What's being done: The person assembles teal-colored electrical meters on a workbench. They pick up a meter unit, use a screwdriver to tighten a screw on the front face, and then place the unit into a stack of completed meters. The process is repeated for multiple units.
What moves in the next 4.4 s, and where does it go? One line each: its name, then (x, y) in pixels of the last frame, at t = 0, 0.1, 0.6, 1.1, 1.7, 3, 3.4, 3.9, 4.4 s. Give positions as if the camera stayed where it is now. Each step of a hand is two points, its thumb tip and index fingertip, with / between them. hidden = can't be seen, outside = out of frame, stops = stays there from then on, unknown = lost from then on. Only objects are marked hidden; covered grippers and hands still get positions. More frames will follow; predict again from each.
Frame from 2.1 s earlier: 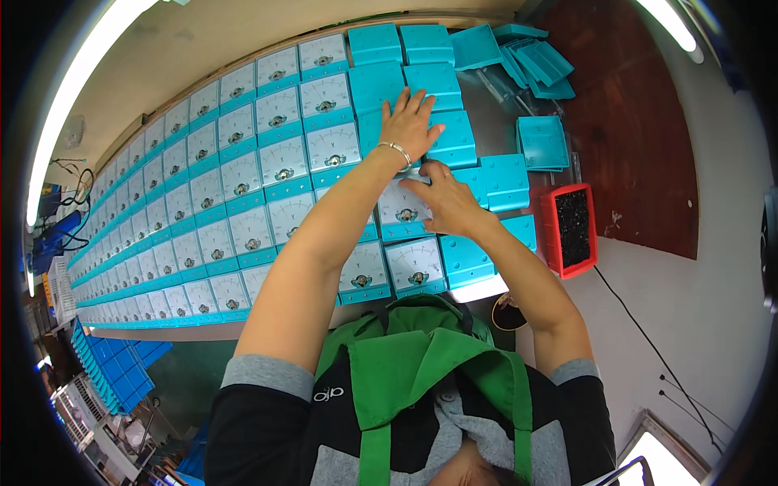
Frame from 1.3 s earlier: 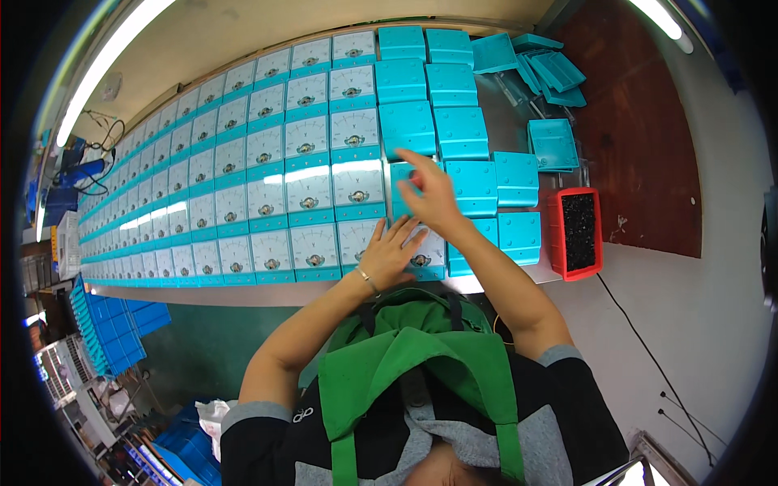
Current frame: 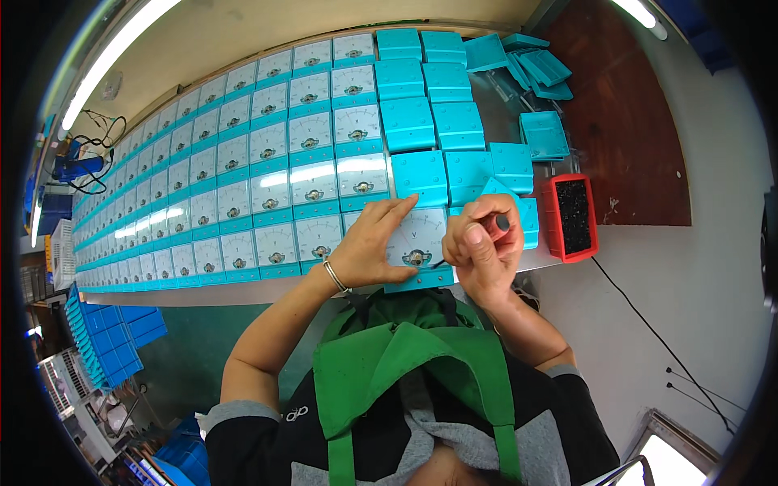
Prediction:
red-handled screwdriver: (489, 230) (479, 234) (460, 242) (474, 242) hidden hidden hidden hidden (463, 220)
teal voltmeter with white dial: (417, 248) (414, 251) (402, 252) (406, 244) (407, 238) (391, 228) (398, 230) (421, 258) (421, 239)
teal plastic back cover: (501, 198) (501, 198) (501, 198) (501, 198) (501, 198) (424, 221) (411, 225) (420, 258) (420, 239)
left hand: (409, 273)/(415, 197) (406, 278)/(417, 200) (400, 278)/(413, 200) (399, 270)/(406, 192) (402, 272)/(395, 179) (389, 236)/(392, 193) (407, 251)/(391, 189) (410, 271)/(401, 238) (364, 261)/(364, 213)
right hand: (471, 230)/(470, 214) (457, 231)/(453, 216) (429, 236)/(425, 227) (450, 232)/(447, 228) (420, 264)/(415, 255) (441, 242)/(425, 219) (405, 268)/(419, 211) (443, 255)/(443, 236) (444, 226)/(456, 206)

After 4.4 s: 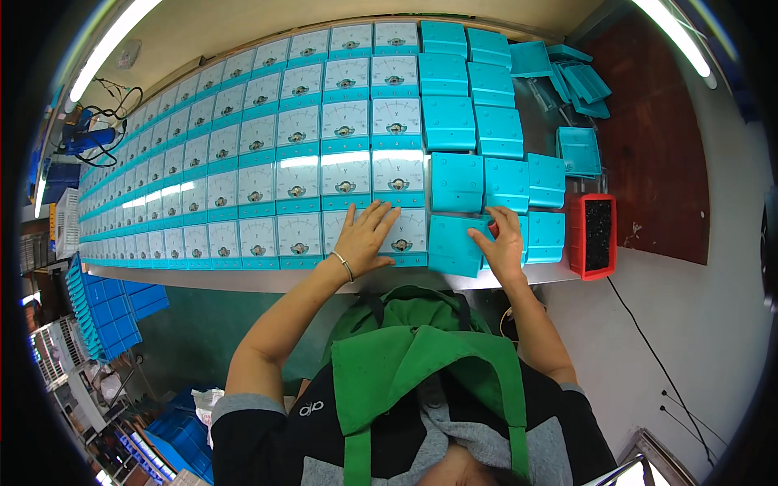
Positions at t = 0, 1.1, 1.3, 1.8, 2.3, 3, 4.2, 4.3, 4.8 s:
red-handled screwdriver: (494, 227) (484, 270) hidden hidden hidden (503, 244) (446, 253) (438, 249) (447, 191)
teal voltmeter with white dial: (400, 237) (440, 281) (439, 294) (438, 297) (441, 297) (399, 283) (398, 271) (390, 264) (404, 239)
teal plastic back cover: hidden (508, 232) (508, 232) (508, 232) (508, 232) (479, 228) (400, 271) (388, 265) (402, 239)
left hand: (389, 257)/(395, 209) (428, 310)/(439, 229) (428, 325)/(444, 246) (426, 328)/(442, 250) (430, 327)/(446, 251) (401, 287)/(392, 225) (380, 272)/(379, 236) (374, 264)/(375, 233) (396, 252)/(409, 227)
right hand: (473, 231)/(487, 211) (460, 283)/(464, 257) (441, 313)/(433, 300) (438, 312)/(429, 302) (440, 313)/(430, 298) (479, 255)/(495, 212) (420, 265)/(422, 244) (415, 257)/(422, 237) (435, 193)/(438, 183)

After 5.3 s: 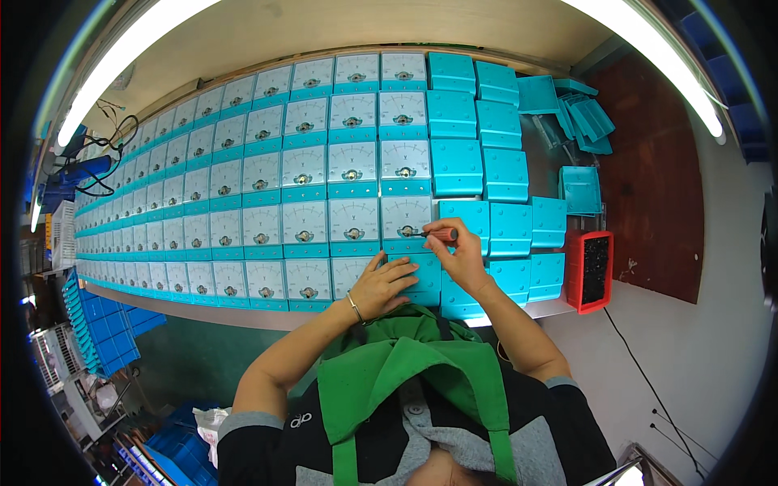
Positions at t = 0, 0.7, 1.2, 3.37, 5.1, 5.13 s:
red-handled screwdriver: (441, 233) (424, 232) (402, 264) (490, 190) (449, 176) (445, 176)
teal voltmeter with back cover: (402, 115) (402, 115) (402, 115) (402, 115) (413, 174) (413, 174)
left hand: (401, 298)/(415, 276) (389, 244)/(394, 199) unknown
right hand: (429, 237)/(433, 226) (412, 241)/(419, 229) (404, 264)/(397, 253) (479, 188)/(489, 176) (438, 179)/(451, 169) (432, 180)/(445, 170)

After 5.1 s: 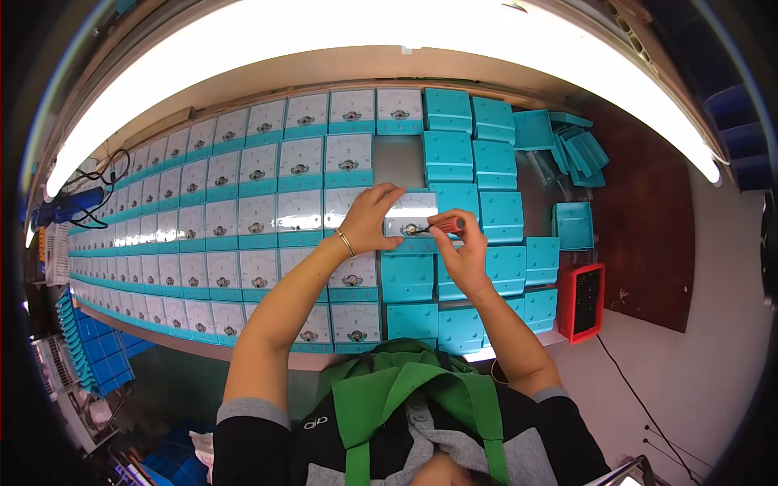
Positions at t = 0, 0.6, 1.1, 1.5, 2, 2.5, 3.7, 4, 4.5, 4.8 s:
red-handled screwdriver: (442, 226) (420, 253) (438, 217) (442, 221) (467, 228) (474, 244) (464, 289) hidden hidden hidden
teal voltmeter with back cover: (411, 221) (410, 220) (410, 222) (410, 222) (401, 157) (404, 162) stops
teal voltmeter with white dial: (399, 111) (399, 111) (399, 111) (399, 111) (399, 111) hidden (423, 292) (431, 308) stops
left hand: (396, 241)/(403, 190) (399, 240)/(405, 189) (400, 240)/(405, 189) (400, 241)/(404, 188) (397, 174)/(408, 126) (411, 149)/(407, 122) (401, 315)/(411, 239) (411, 335)/(430, 263) stops
right hand: (430, 229)/(443, 220) (418, 255)/(408, 247) (429, 221)/(437, 209) (430, 224)/(441, 214) (456, 232)/(466, 217) (462, 249)/(472, 236) (451, 296)/(462, 261) (435, 306)/(425, 301) (441, 303)/(425, 297) (440, 303)/(419, 297)

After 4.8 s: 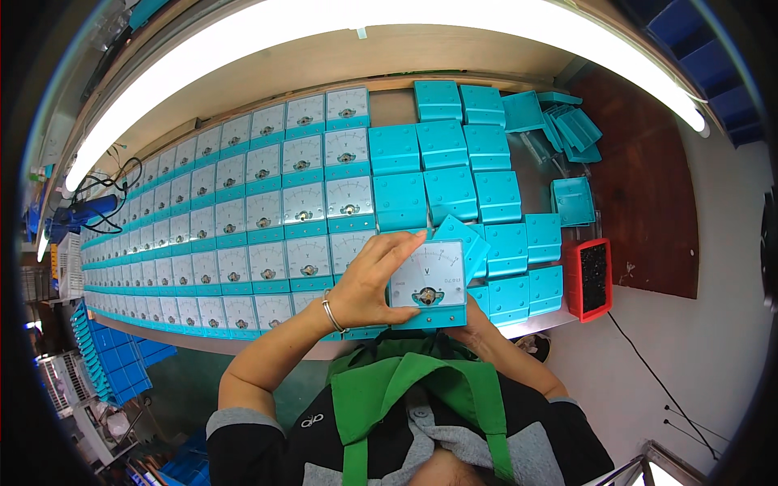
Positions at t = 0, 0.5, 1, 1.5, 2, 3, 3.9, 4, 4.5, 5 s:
red-handled screwdriver: hidden hidden hidden hidden hidden hidden (466, 268) (475, 258) (460, 282) (453, 284)
teal voltmeter with white dial: (428, 284) (424, 284) (423, 284) (422, 285) (420, 283) (420, 278) (406, 260) (406, 261) (406, 265) (406, 271)
left hand: (412, 312)/(425, 236) (409, 312)/(424, 237) (409, 313)/(424, 238) (407, 314)/(423, 237) (405, 312)/(419, 236) (405, 309)/(416, 232) (395, 285)/(397, 222) unknown
right hand: (440, 281)/(421, 278) (432, 282)/(415, 275) (429, 283)/(411, 277) (428, 280)/(409, 276) (427, 282)/(407, 278) (426, 283)/(408, 274) (458, 266)/(455, 253) (465, 262)/(465, 246) (448, 292)/(457, 264) (438, 291)/(452, 269)

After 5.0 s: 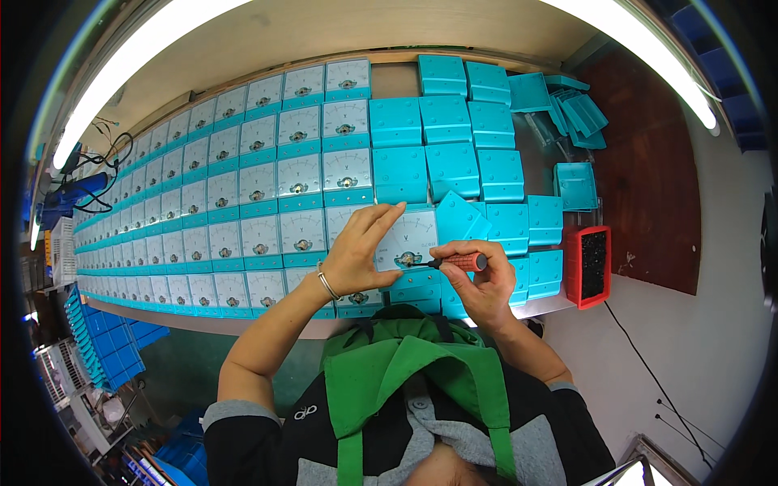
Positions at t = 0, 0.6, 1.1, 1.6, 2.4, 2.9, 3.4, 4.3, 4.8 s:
red-handled screwdriver: (456, 262) (437, 275) (428, 280) (430, 270) (433, 266) (433, 258) (429, 260) (500, 232) hidden
right hand: (439, 269)/(455, 246) (415, 284)/(437, 267) (412, 289)/(415, 268) (415, 279)/(424, 260) (418, 273)/(424, 257) (423, 269)/(424, 250) (421, 271)/(417, 255) (485, 234)/(484, 222) (418, 268)/(412, 257)

